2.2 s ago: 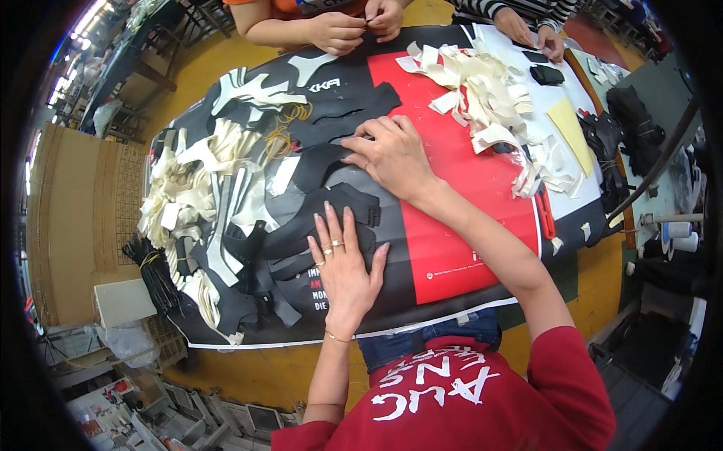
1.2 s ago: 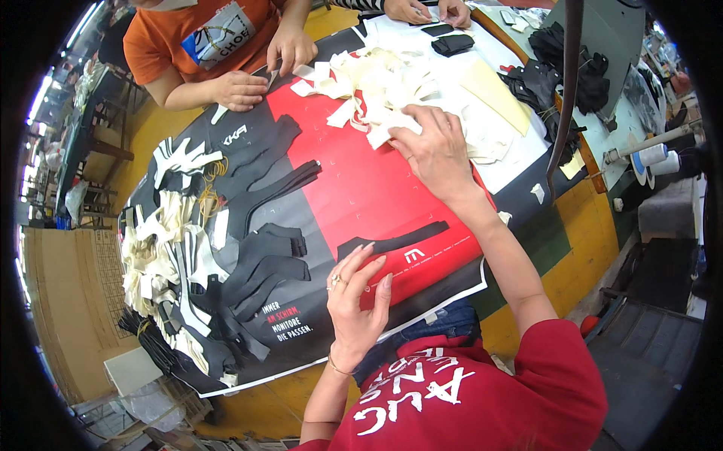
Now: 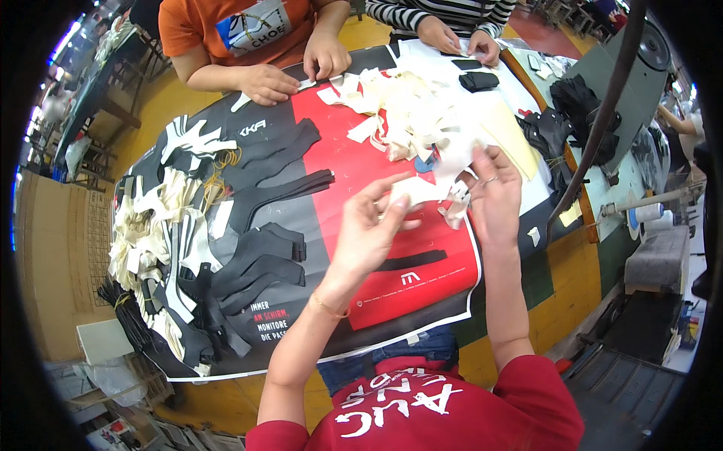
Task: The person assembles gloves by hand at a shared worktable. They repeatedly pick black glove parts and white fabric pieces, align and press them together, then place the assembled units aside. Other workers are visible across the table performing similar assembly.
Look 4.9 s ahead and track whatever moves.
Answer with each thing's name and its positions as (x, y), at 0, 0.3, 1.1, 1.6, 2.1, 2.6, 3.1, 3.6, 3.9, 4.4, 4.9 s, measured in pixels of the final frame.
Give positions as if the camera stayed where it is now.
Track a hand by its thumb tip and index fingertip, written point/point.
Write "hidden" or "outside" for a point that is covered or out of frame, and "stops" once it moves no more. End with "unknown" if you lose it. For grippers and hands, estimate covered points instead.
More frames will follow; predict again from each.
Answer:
black curved glove part: (393, 264) (393, 264) (393, 264) (393, 264) (321, 269) (321, 268) (321, 267) (322, 265) (325, 262) (325, 261) (357, 256)
white adhesive fabric piece: (424, 189) (320, 174) (378, 278) (376, 299) (360, 272) (359, 272) (357, 271) (357, 268) (358, 264) (357, 264) (377, 258)
cream backing paper strip: (461, 156) (527, 166) hidden hidden hidden hidden hidden hidden hidden hidden hidden
left hand: (406, 193)/(405, 174) (316, 175)/(320, 166) (366, 296)/(371, 265) (358, 315)/(352, 281) (346, 319)/(342, 301) (348, 318)/(340, 298) (349, 318)/(342, 293) (347, 321)/(340, 292) (353, 321)/(341, 292) (354, 325)/(340, 292) (392, 306)/(367, 256)
right hand: (478, 152)/(469, 150) (545, 158)/(534, 149) (384, 323)/(383, 282) (380, 288)/(382, 284) (356, 267)/(360, 261) (357, 267)/(360, 261) (354, 266)/(358, 260) (353, 265)/(357, 255) (359, 259)/(362, 240) (360, 259)/(360, 240) (378, 256)/(391, 241)

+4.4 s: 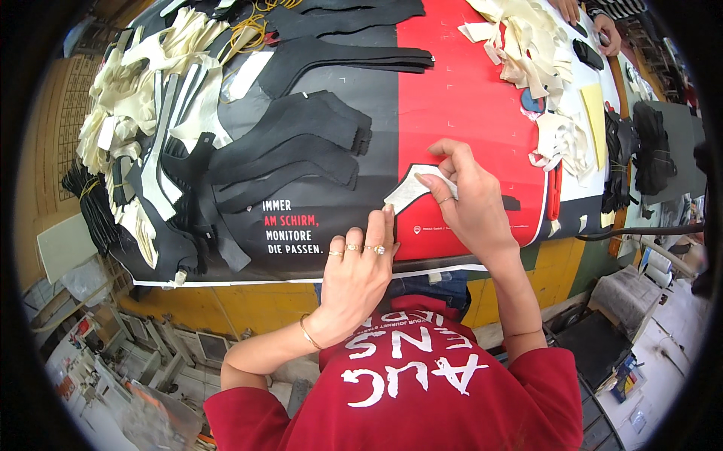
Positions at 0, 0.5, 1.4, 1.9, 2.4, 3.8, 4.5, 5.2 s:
black curved glove part: (412, 168) (445, 174) (428, 170) (429, 170) (422, 171) (422, 186) (172, 172) (172, 172)
white adhesive fabric piece: (419, 178) (444, 179) (422, 180) (420, 179) (411, 180) (423, 194) (167, 167) (167, 167)
black curved glove part: hidden hidden hidden hidden hidden hidden (331, 70) (407, 182)
left hand: (384, 249)/(385, 207) (440, 241)/(437, 173) (440, 246)/(438, 184) (476, 269)/(481, 195) (472, 265)/(478, 196) (421, 272)/(425, 249) (415, 257)/(426, 239) (405, 264)/(420, 252)
right hand: (427, 175)/(437, 152) (446, 177)/(466, 166) (474, 194)/(494, 186) (510, 198)/(514, 191) (517, 199)/(533, 184) (441, 200)/(451, 187) (301, 63)/(319, 43) (432, 150)/(437, 126)

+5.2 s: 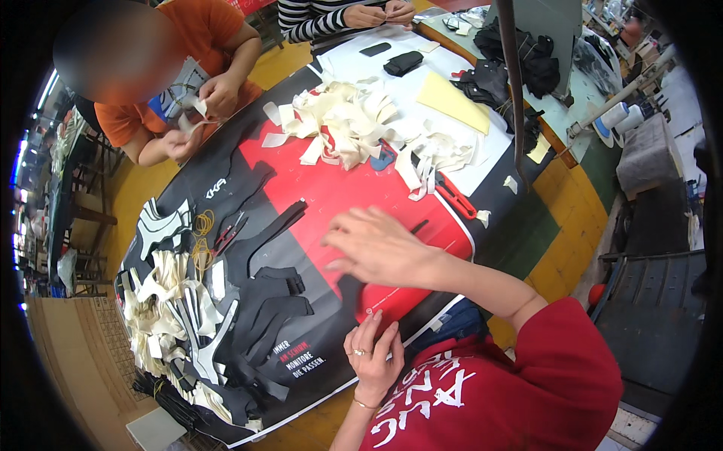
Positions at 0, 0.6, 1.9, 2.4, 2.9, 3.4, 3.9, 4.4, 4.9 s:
white adhesive fabric piece: hidden (399, 165) (366, 275) (374, 261) (372, 256) (379, 256) (379, 259) (261, 239) (426, 224)
cream backing paper strip: hidden hidden hidden hidden hidden hidden (407, 274) (486, 185) (375, 170)
left hand: (395, 333)/(394, 320) (383, 321)/(367, 296) (363, 300)/(368, 290) (386, 287)/(382, 279) (391, 284)/(387, 278) (395, 287)/(390, 280) (391, 292)/(389, 285) (246, 252)/(269, 242) (409, 256)/(412, 238)
right hand: (335, 259)/(329, 242) (412, 160)/(402, 151) (380, 269)/(353, 246) (404, 285)/(393, 270) (404, 284)/(392, 266) (408, 280)/(399, 268) (401, 283)/(393, 272) (505, 175)/(492, 178) (455, 239)/(456, 232)

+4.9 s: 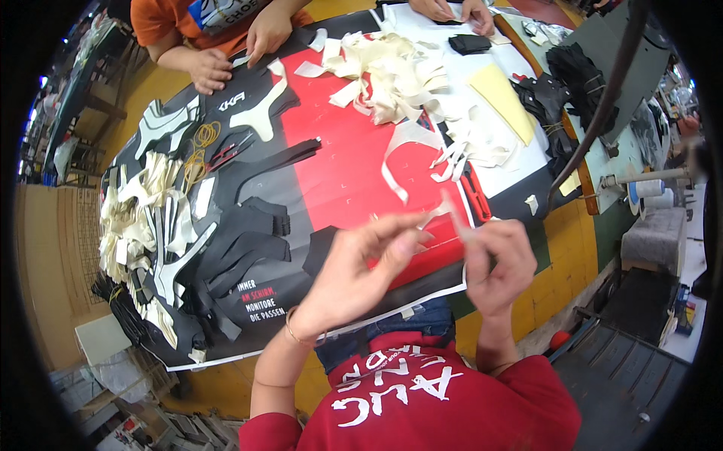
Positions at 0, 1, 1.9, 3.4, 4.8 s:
white adhesive fabric piece: (442, 210) (381, 250) (374, 253) (355, 280) (336, 282)
left hand: (414, 236)/(421, 218) (374, 273)/(380, 250) (362, 261)/(367, 280) (353, 289)/(358, 299) (291, 288)/(312, 308)
right hand: (465, 237)/(470, 231) (376, 277)/(375, 241) (384, 254)/(373, 263) (359, 297)/(365, 281) (376, 262)/(382, 274)

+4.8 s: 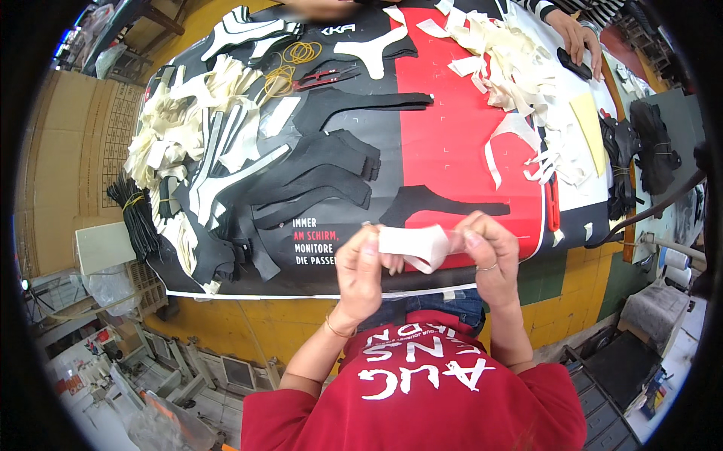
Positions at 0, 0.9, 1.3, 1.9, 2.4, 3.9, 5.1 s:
black curved glove part: (418, 198) (418, 198) (432, 126) (445, 122) stops
white adhesive fabric piece: (420, 245) (261, 241) (247, 232) (320, 240) (379, 298) (467, 209) (469, 207)
black curved glove part: hidden (325, 149) (325, 149) (320, 145) (442, 209) (471, 193) (473, 194)
left hand: (373, 239)/(383, 266) (223, 240)/(229, 262) (210, 247)/(225, 243) (308, 249)/(281, 217) (364, 285)/(362, 272) (453, 215)/(448, 209) (452, 215)/(455, 204)
right hand: (466, 236)/(464, 249) (469, 216)/(474, 185) (418, 154)/(435, 117) (346, 158)/(348, 142) (457, 209)/(460, 194) (478, 212)/(490, 195) (486, 214)/(503, 199)

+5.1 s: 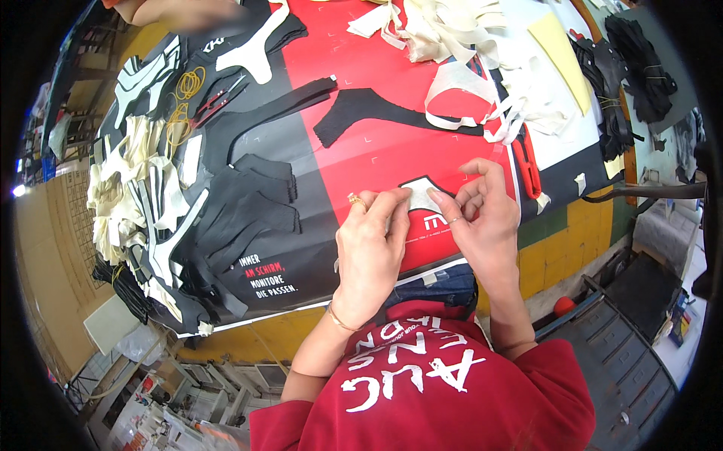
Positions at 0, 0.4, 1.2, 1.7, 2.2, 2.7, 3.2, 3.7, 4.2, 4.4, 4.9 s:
white adhesive fabric piece: (421, 193) (422, 193) (424, 192) (407, 194) (408, 195) (412, 193) (410, 193) (409, 194) (413, 190) (413, 188) (427, 204)
black curved glove part: (419, 179) (419, 180) (420, 178) (401, 185) (403, 184) (406, 182) (404, 182) (403, 182) (407, 180) (407, 178) (422, 193)
left hand: (401, 208)/(402, 195) (401, 206)/(404, 193) (402, 206)/(401, 190) (352, 233)/(344, 221) (351, 229)/(339, 224) (353, 233)/(339, 227) (338, 242)/(325, 234) (331, 242)/(318, 237) (344, 268)/(321, 246) (393, 269)/(358, 228) (426, 215)/(394, 180)
right hand: (445, 194)/(463, 171) (457, 201)/(474, 172) (435, 223)/(446, 192) (393, 252)/(398, 193) (393, 250)/(386, 205) (397, 247)/(379, 211) (394, 248)/(381, 209) unknown

